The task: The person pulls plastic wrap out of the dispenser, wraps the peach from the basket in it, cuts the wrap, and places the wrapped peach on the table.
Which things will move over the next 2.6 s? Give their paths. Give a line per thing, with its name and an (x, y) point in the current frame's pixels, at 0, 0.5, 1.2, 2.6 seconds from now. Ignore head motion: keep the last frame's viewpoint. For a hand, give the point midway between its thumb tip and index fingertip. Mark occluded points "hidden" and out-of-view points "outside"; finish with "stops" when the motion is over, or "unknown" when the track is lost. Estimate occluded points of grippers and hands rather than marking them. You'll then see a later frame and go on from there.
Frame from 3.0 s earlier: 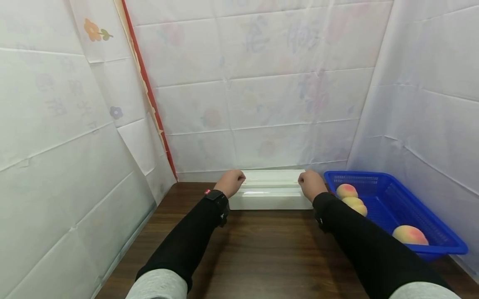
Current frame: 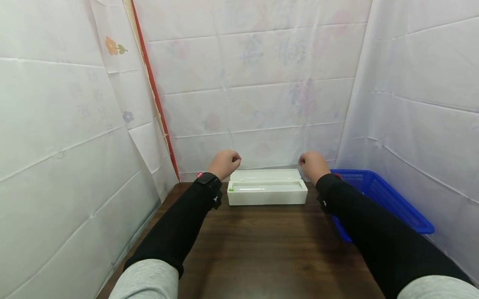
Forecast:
left hand: (234, 161) (233, 162) (233, 162) (231, 172)
right hand: (294, 164) (295, 165) (298, 164) (304, 170)

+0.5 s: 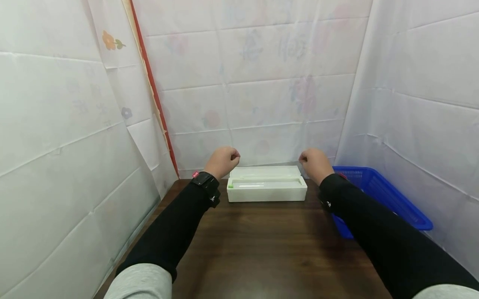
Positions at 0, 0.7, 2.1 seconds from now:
left hand: (233, 159) (232, 159) (231, 169)
right hand: (295, 162) (297, 161) (303, 167)

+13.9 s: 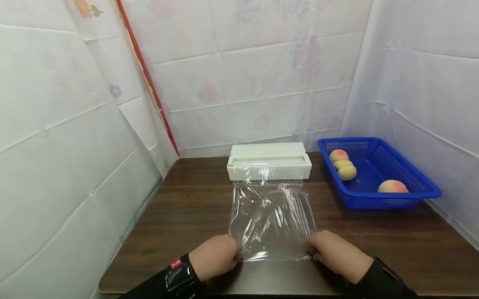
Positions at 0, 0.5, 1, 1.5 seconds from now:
left hand: (228, 264) (226, 277) (226, 285) (237, 284)
right hand: (308, 259) (310, 273) (315, 283) (317, 288)

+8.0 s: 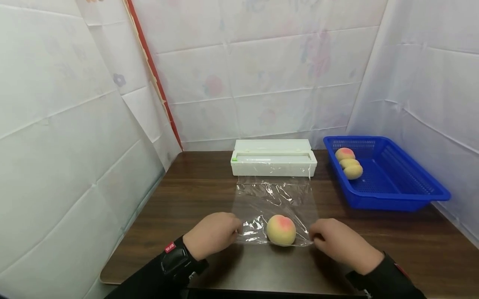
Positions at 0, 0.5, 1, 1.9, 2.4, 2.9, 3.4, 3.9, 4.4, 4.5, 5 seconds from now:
clear plastic wrap: (275, 209) (276, 209) (275, 205) (276, 201) (276, 199) (276, 199) (276, 199) (274, 199) stops
yellow-pink peach: (281, 230) (281, 230) (283, 230) (282, 223) (279, 219) (278, 216) (278, 214) stops
left hand: (231, 235) (260, 226) (282, 236) (279, 224) (279, 220) (277, 216) (274, 211) (271, 207) (268, 198) (266, 196) (267, 208)
right hand: (308, 244) (305, 241) (306, 238) (283, 229) (279, 222) (277, 222) (276, 220) (274, 216) (275, 211) (275, 211) (272, 206)

